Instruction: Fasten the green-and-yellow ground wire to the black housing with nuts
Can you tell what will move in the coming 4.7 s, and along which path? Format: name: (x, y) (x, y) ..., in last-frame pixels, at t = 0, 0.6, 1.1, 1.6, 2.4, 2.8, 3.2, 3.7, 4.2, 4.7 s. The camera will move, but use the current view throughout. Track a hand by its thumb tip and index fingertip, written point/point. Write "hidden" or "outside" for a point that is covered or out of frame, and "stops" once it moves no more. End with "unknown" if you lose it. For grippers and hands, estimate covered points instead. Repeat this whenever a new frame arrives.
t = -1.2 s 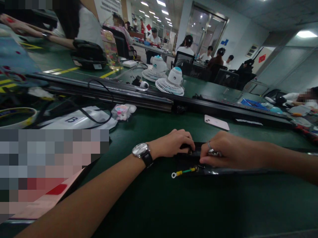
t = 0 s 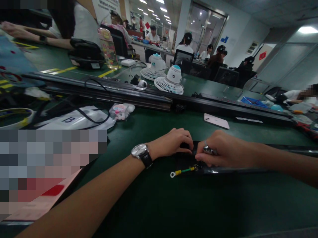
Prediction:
small silver wrench: (209, 151) (211, 149) (213, 148) (211, 150) (209, 154) hidden hidden hidden hidden (195, 178)
right hand: (197, 161)/(201, 164) (201, 172)/(198, 173) (200, 158)/(201, 161) (199, 158)/(201, 163) (205, 167)/(203, 168) (207, 167)/(206, 170) (209, 167)/(205, 170) (201, 169)/(203, 170) (205, 173)/(206, 179) (212, 192)/(208, 198)

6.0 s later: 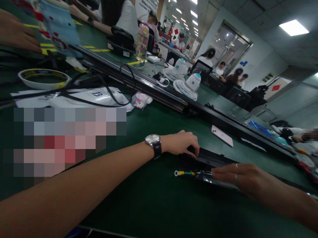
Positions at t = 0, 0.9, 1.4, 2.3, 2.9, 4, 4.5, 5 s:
right hand: (233, 182)/(211, 180) (230, 177)/(212, 176) (220, 173)/(212, 175) (213, 174)/(206, 178) (218, 176)/(208, 175) (214, 178)/(211, 177) (214, 176)/(210, 175) (218, 175)/(209, 177)

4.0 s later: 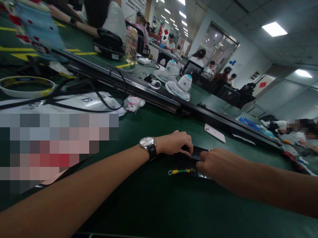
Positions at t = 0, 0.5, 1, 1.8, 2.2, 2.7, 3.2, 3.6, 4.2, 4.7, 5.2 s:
right hand: (207, 174)/(204, 174) (207, 173)/(204, 172) (211, 171)/(203, 173) (212, 172)/(203, 174) (212, 172)/(202, 174) (211, 173)/(200, 172) (211, 173)/(199, 173) (213, 170)/(205, 174) (210, 171)/(203, 174) (210, 172)/(201, 174) (209, 171)/(199, 170)

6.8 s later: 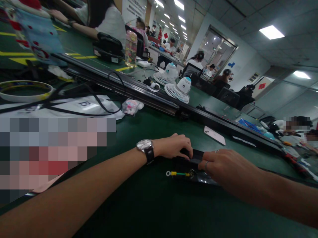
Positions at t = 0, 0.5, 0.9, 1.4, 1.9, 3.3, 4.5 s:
right hand: (213, 172)/(203, 173) (212, 172)/(204, 175) (212, 172)/(202, 175) (213, 174)/(202, 176) (213, 174)/(202, 176) (209, 175)/(204, 180) (218, 177)/(211, 177)

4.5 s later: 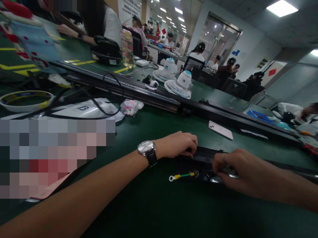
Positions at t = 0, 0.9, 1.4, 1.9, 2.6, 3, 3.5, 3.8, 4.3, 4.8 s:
small silver wrench: (226, 172) (229, 174) (228, 176) (229, 176) (229, 177) (230, 176) (231, 178) (234, 179) (231, 179) (229, 179)
left hand: (192, 157)/(192, 157) (196, 154)/(194, 157) (193, 158)/(193, 155) (196, 156)/(193, 155) (189, 149)/(188, 152) (189, 152)/(188, 154) (194, 157)/(192, 153) stops
right hand: (224, 175)/(217, 175) (215, 171)/(213, 172) (215, 173)/(212, 174) (215, 171)/(212, 173) (216, 171)/(213, 172) (217, 171)/(213, 171) (216, 171)/(214, 172) (218, 173)/(215, 173) (215, 175)/(212, 172) (215, 174)/(211, 174)

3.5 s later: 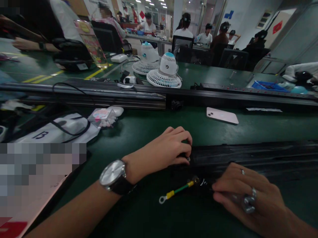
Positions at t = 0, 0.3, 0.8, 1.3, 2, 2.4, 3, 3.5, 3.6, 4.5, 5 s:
green-and-yellow ground wire: hidden hidden hidden hidden (179, 160) (180, 160) (175, 163) (166, 168) (165, 168) hidden hidden
left hand: (190, 164)/(187, 159) (192, 164)/(189, 159) (193, 163)/(190, 163) (192, 163)/(189, 163) (183, 157)/(188, 161) (184, 156)/(188, 162) (187, 158)/(188, 162) (190, 163)/(188, 159) (190, 163)/(187, 158) (193, 164)/(187, 159) (192, 158)/(190, 160)
right hand: (217, 191)/(214, 192) (220, 192)/(216, 195) (217, 195)/(212, 192) (216, 194)/(211, 194) (216, 193)/(211, 193) (217, 193)/(211, 193) (216, 194)/(211, 193) (218, 193)/(212, 194) (218, 192)/(212, 194) (222, 197)/(213, 198) (220, 194)/(213, 196)

